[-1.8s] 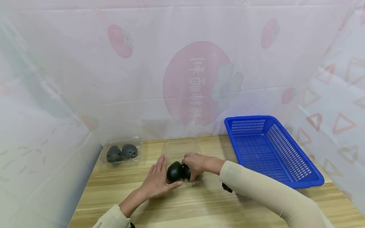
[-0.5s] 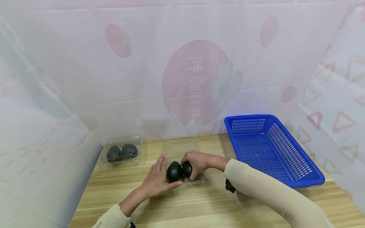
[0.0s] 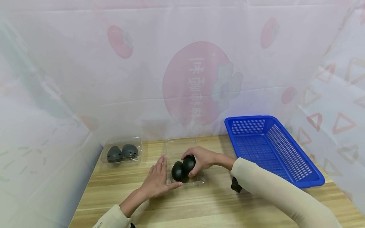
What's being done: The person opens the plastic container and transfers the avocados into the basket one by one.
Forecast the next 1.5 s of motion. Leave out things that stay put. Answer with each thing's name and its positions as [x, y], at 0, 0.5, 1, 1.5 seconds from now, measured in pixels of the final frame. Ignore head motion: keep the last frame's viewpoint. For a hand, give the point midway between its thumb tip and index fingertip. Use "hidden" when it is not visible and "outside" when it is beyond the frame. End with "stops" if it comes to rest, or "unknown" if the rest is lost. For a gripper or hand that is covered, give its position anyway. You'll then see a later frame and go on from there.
dark green avocado: [189, 163] [191, 157] [197, 148] [206, 139]
right hand: [181, 167] [181, 159] [187, 149] [196, 140]

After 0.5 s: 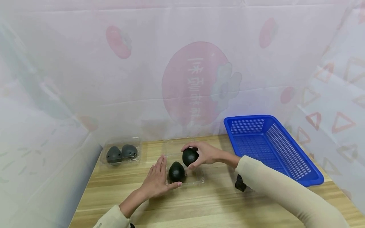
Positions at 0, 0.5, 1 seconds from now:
dark green avocado: [190, 157] [196, 148] [206, 139]
right hand: [180, 159] [186, 149] [195, 140]

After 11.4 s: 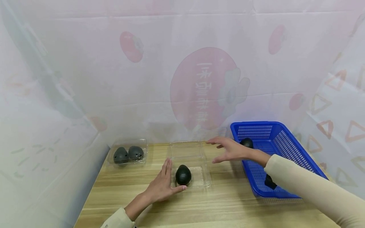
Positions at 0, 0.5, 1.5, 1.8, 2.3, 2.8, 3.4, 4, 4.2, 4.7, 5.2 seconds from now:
dark green avocado: [183, 175] [183, 175] [183, 175] [183, 175] [183, 175] [183, 175] [183, 176] [187, 176] [190, 176] stops
right hand: [204, 151] [196, 156] [186, 164] [183, 166] [179, 169] [177, 171] [175, 173] [180, 175] [182, 175] [183, 177] [184, 178]

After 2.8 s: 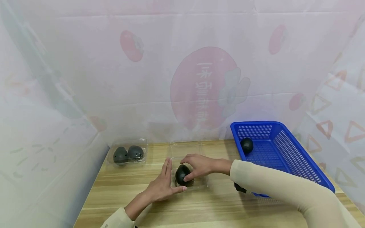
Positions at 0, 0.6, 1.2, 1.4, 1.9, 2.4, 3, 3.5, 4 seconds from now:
dark green avocado: [183, 175] [183, 175] [187, 176] [190, 176] [191, 176] [192, 177] [193, 178] [193, 176] [192, 171]
right hand: [177, 171] [175, 173] [180, 174] [182, 175] [183, 177] [184, 178] [185, 179] [184, 178] [184, 174]

